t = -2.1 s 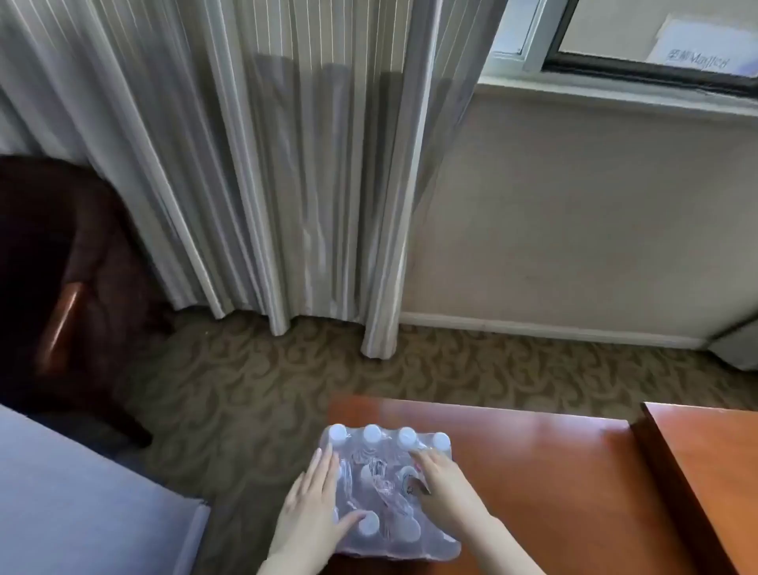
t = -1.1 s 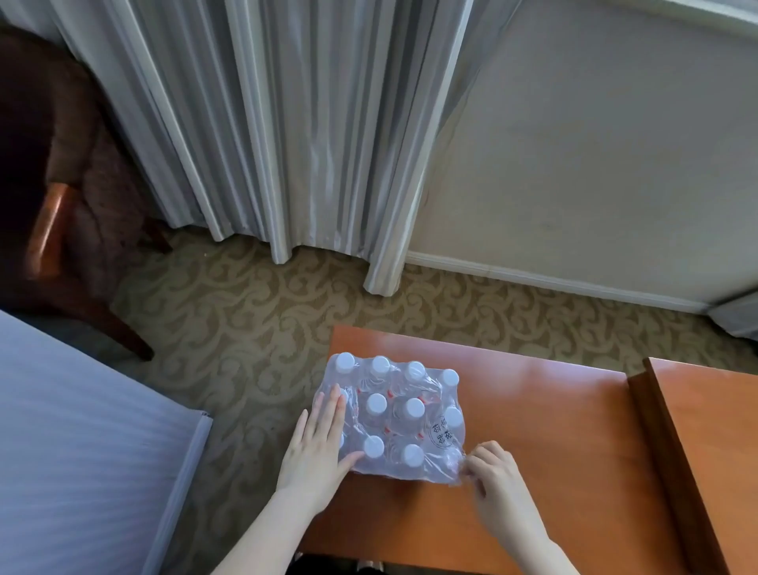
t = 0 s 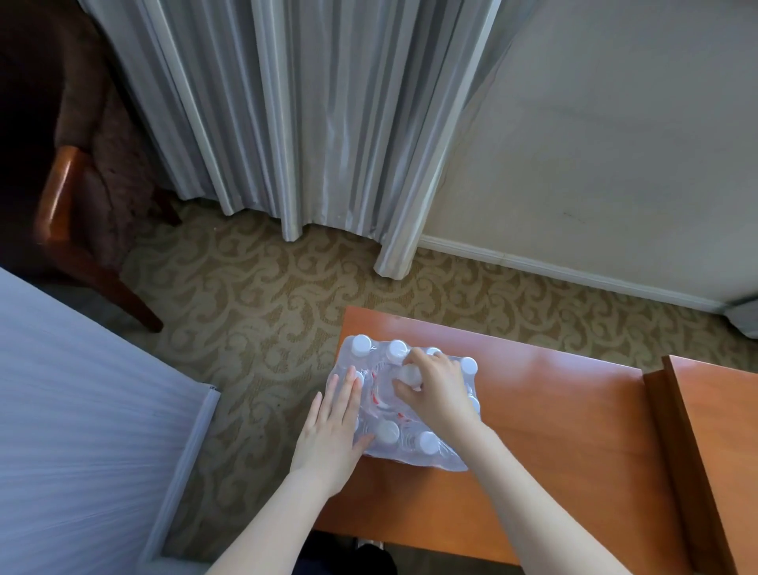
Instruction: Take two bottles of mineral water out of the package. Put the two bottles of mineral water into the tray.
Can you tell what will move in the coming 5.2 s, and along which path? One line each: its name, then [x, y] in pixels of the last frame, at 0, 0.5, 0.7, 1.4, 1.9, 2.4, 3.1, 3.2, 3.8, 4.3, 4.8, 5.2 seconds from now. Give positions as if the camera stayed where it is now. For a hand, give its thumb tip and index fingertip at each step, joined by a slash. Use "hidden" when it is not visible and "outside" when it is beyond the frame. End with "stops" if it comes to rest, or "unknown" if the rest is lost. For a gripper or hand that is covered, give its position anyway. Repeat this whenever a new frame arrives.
clear water bottle with white cap: [399, 385] [428, 379] [421, 365] [349, 355] [336, 344] [329, 337] [507, 342] [581, 367] hidden hidden hidden outside
clear water bottle with white cap: [427, 404] [427, 404] [427, 404] [417, 400] [415, 402] [455, 365] [619, 389] [681, 416] hidden hidden hidden hidden
left hand: [374, 424]/[352, 373] [435, 413]/[391, 326] [456, 381]/[435, 302] [386, 324]/[366, 316] [369, 315]/[349, 310] [360, 296]/[340, 294] [576, 273]/[538, 274] [665, 300]/[618, 294] unknown
right hand: [401, 375]/[412, 368] [428, 346]/[450, 352] [416, 343]/[437, 348] [417, 402]/[431, 381] [417, 403]/[431, 395] [464, 327]/[486, 335] [667, 305]/[669, 325] [757, 333]/[745, 350] unknown

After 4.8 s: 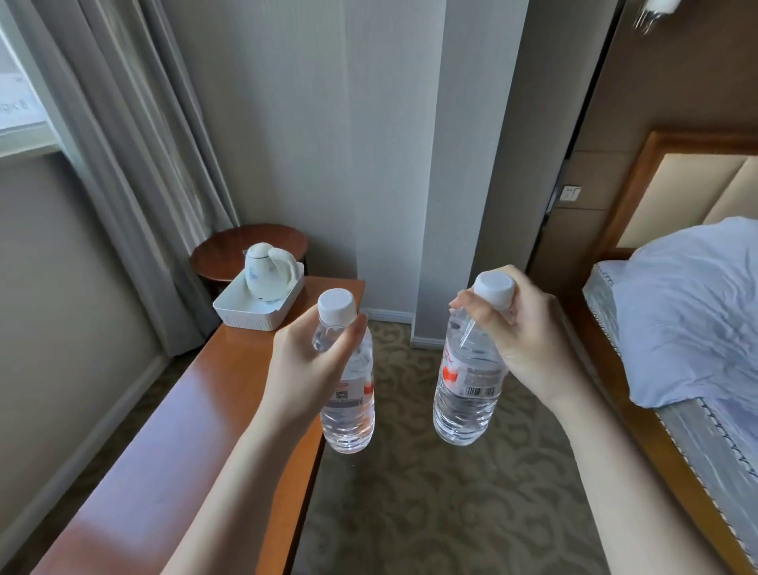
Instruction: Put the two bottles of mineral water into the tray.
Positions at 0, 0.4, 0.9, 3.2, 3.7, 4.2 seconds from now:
clear water bottle with white cap: [345, 377] [379, 263] [347, 225] [309, 278] [275, 248] [234, 263]
clear water bottle with white cap: [473, 365] [448, 250] [385, 216] hidden [284, 235] [242, 254]
left hand: [360, 318]/[356, 326] [384, 226]/[379, 236] [346, 202]/[345, 204] [301, 272]/[294, 281] [264, 239]/[257, 247] [219, 252]/[215, 258]
right hand: [460, 293]/[472, 296] [432, 211]/[439, 220] [368, 195]/[373, 201] unknown

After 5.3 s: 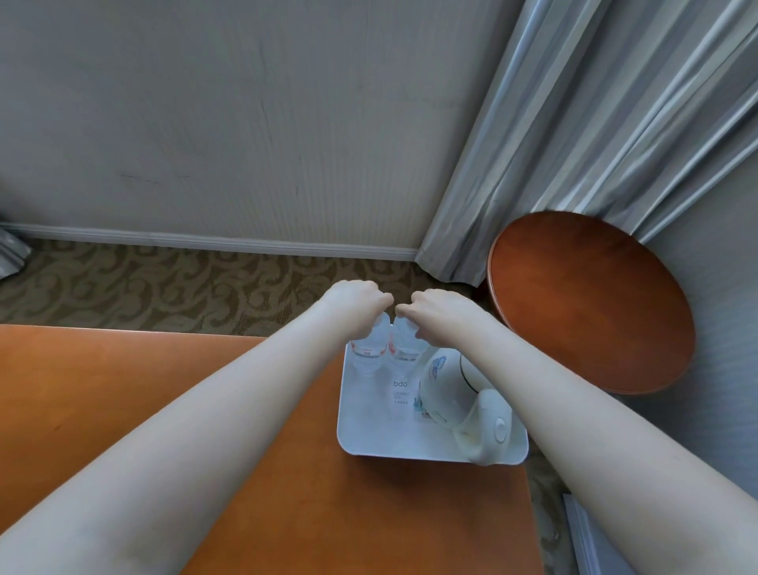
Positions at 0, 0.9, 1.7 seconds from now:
left hand: [367, 313]/[377, 298] [392, 308]/[375, 317] [399, 318]/[363, 316]
right hand: [418, 326]/[403, 309] [410, 313]/[425, 320] [412, 321]/[433, 292]

